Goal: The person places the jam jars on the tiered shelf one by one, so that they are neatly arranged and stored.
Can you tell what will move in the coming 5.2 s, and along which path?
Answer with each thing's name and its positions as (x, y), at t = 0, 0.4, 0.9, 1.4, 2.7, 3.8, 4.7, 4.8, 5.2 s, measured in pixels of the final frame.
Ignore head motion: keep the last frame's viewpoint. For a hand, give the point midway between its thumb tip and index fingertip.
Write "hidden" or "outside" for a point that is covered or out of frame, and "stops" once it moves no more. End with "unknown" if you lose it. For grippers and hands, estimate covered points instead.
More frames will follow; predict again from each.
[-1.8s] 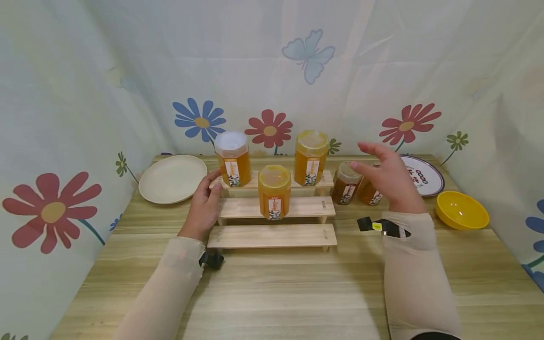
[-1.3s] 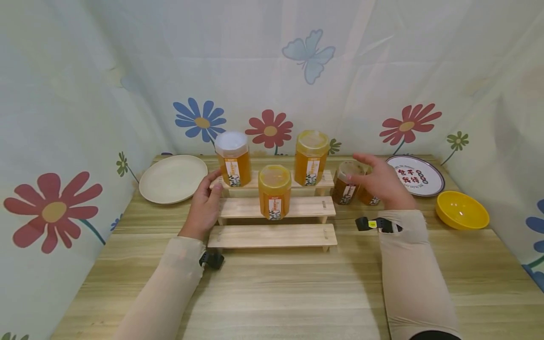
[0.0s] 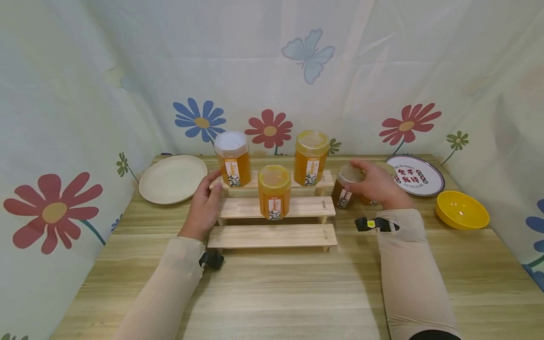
dark amber jam jar: (345, 187) (348, 190) (350, 196) (351, 209) (322, 223) (292, 227) (278, 231) (276, 232) (263, 232)
right hand: (340, 173) (339, 175) (338, 183) (337, 198) (318, 209) (289, 215) (274, 219) (272, 220) (261, 220)

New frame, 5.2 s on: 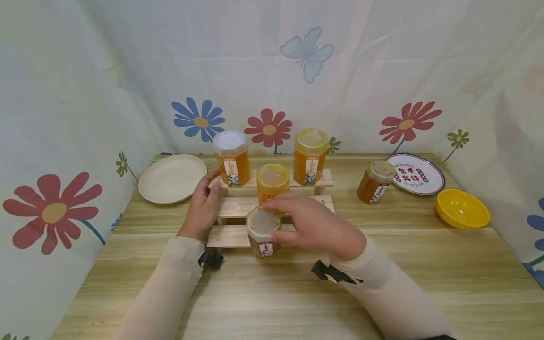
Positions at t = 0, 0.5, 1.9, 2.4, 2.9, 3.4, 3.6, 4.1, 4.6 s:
dark amber jam jar: (263, 231) (247, 228) (233, 225) stops
right hand: (260, 220) (245, 218) (235, 210) (262, 202) (325, 165) (362, 157) (368, 160) (369, 168) (367, 168)

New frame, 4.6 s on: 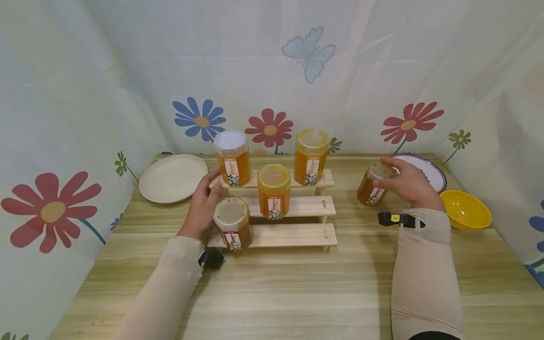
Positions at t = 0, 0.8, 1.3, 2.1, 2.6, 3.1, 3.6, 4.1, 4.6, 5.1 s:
amber jam jar: (375, 184) (375, 187) (373, 190) (357, 210) (339, 219) (324, 222) (324, 224) (320, 223) (313, 223) (311, 223)
right hand: (368, 169) (367, 172) (363, 173) (345, 197) (326, 207) (315, 211) (323, 209) (318, 209) (312, 209) (309, 209)

